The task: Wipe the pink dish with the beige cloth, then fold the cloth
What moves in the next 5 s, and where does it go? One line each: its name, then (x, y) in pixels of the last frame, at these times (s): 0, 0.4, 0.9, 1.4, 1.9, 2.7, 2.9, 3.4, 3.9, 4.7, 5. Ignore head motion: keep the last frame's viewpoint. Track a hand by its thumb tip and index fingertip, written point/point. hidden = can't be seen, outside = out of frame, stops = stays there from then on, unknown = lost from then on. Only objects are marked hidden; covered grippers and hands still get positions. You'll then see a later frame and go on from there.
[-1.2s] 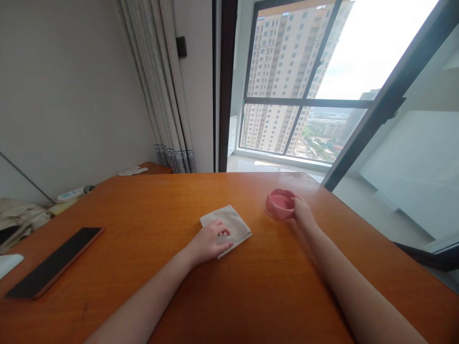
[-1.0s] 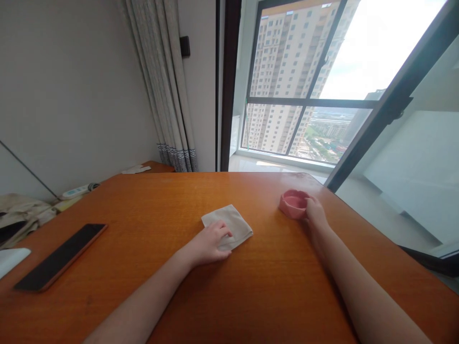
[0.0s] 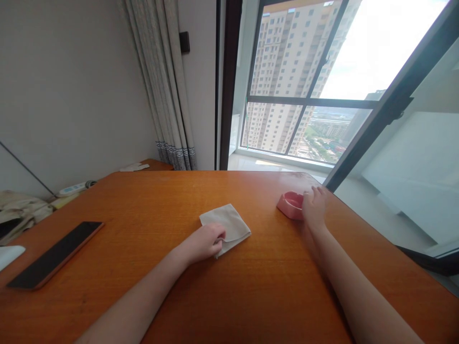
beige cloth: (227, 227) (227, 225) (219, 223) (225, 217) (226, 219) (228, 219) (228, 219) (224, 218) (219, 220) (224, 225) (232, 226)
left hand: (220, 243)/(223, 245) (220, 246)/(222, 247) (190, 205)/(189, 204) (192, 214)/(188, 218) (192, 217)/(188, 219) (210, 211)/(211, 202) (214, 217)/(215, 207) (195, 218)/(191, 221) (210, 213)/(215, 209) (223, 222)/(227, 215) (231, 232)/(227, 215)
right hand: (302, 193)/(301, 186) (263, 207)/(256, 204) (237, 243)/(228, 235) (256, 221)/(255, 211) (259, 221)/(254, 214) (245, 216)/(247, 203) (238, 223)/(242, 209) (243, 221)/(249, 208) (236, 230)/(236, 215) (243, 221)/(240, 210) (239, 221)/(236, 210)

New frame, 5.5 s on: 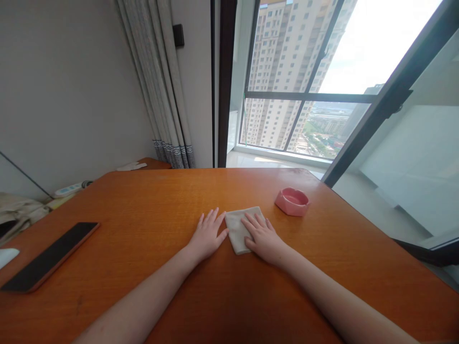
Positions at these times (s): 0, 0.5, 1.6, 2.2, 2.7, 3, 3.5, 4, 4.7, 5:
pink faceted dish: (293, 202) (293, 202) (293, 202) (293, 202) (293, 202) (293, 202) (284, 198) (225, 215) (160, 196) (160, 197)
beige cloth: (244, 229) (320, 244) (318, 249) stops
left hand: (227, 230)/(225, 214) (228, 232)/(226, 218) (229, 246)/(238, 239) (229, 245)/(238, 238) (231, 243)/(238, 239) (233, 240)/(233, 243) (233, 240)/(234, 243) (228, 232)/(225, 231) (171, 200)/(166, 203) (170, 201)/(166, 205)
right hand: (248, 238)/(243, 220) (323, 248)/(315, 234) (227, 239)/(210, 229) (228, 239)/(211, 229) (228, 237)/(216, 222) (279, 205)/(284, 190) (279, 205)/(283, 207) (229, 233)/(227, 232) (253, 210)/(250, 208) (294, 218)/(295, 217)

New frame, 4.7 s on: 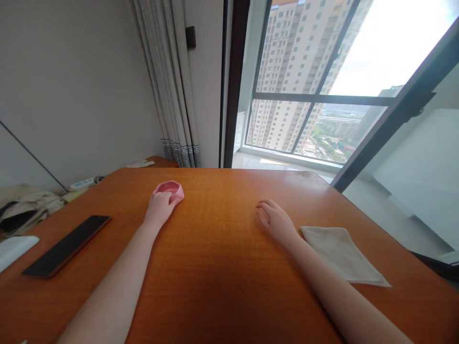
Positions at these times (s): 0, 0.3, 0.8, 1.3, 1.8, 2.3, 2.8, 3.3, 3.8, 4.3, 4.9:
beige cloth: (341, 254) (341, 254) (329, 244) (311, 241) (250, 244) (143, 239) stops
left hand: (179, 198)/(175, 201) (179, 199)/(174, 202) (206, 205)/(209, 201) (239, 240)/(242, 242) (251, 274)/(252, 258) (151, 244)/(155, 227) (222, 227)/(225, 225) (241, 232)/(247, 230) (241, 232)/(247, 231) (241, 232)/(246, 231) (228, 215)/(232, 208)
right hand: (262, 212)/(258, 209) (304, 222)/(304, 221) (279, 234)/(287, 243) (299, 229)/(300, 227) (250, 218)/(248, 219) (243, 227)/(241, 217) (241, 219)/(237, 212) (241, 225)/(234, 220) (242, 226)/(234, 219) (241, 226)/(234, 219) (241, 220)/(236, 210)

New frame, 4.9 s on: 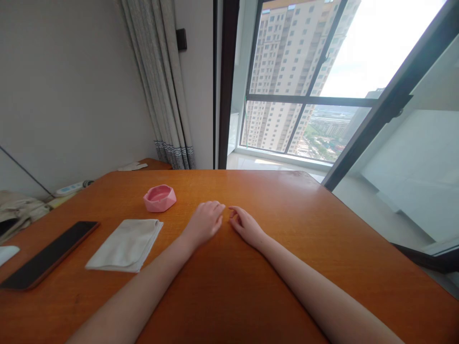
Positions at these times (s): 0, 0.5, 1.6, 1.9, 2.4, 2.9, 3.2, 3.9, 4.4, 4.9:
pink faceted dish: (160, 199) (161, 197) (225, 213) (224, 212) (224, 212) (224, 212) (224, 212) (216, 208) stops
beige cloth: (128, 245) (128, 245) (128, 245) (128, 245) (133, 244) (210, 261) (253, 201) (226, 211) (224, 219) (226, 221)
left hand: (219, 217)/(224, 210) (172, 203)/(165, 202) (229, 228)/(227, 224) (201, 213)/(203, 203) (123, 235)/(111, 241) (203, 235)/(196, 234) (212, 210)/(214, 205) (216, 212)/(210, 202) (210, 217)/(210, 207) (215, 217)/(202, 199)
right hand: (233, 221)/(228, 211) (232, 219)/(228, 213) (237, 209)/(235, 206) (237, 209)/(236, 205) (243, 207)/(238, 204) (223, 234)/(217, 218) (256, 202)/(249, 197) (225, 224)/(224, 228) (224, 228)/(225, 229) (221, 234)/(220, 234)

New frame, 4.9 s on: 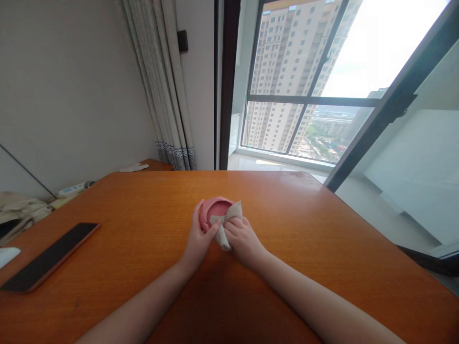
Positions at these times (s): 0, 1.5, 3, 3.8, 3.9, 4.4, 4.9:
pink faceted dish: (217, 213) (215, 213) (214, 211) (206, 214) (210, 216) (213, 215) (214, 213)
beige cloth: (227, 224) (227, 225) (224, 227) (217, 233) (219, 235) (223, 230) (224, 229)
left hand: (216, 219)/(202, 201) (216, 222)/(206, 198) (211, 225)/(209, 198) (203, 221)/(205, 202) (207, 224)/(209, 203) (210, 224)/(208, 199) (213, 225)/(209, 201)

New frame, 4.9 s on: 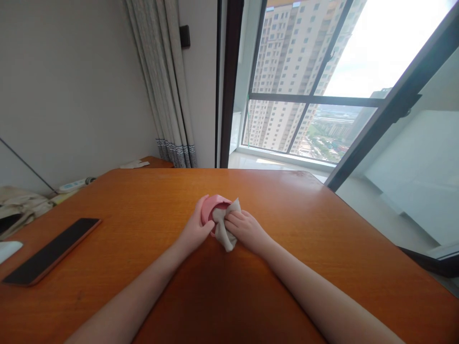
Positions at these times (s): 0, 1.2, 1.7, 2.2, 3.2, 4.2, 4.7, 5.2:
beige cloth: (225, 226) (228, 223) (227, 224) (230, 223) (225, 231) (228, 230) (237, 214) (220, 229)
right hand: (225, 230)/(225, 230) (224, 229)/(224, 229) (225, 228)/(223, 228) (226, 228)/(225, 229) (227, 234)/(224, 233) (229, 235)/(226, 235) (243, 219)/(235, 203) (227, 242)/(215, 223)

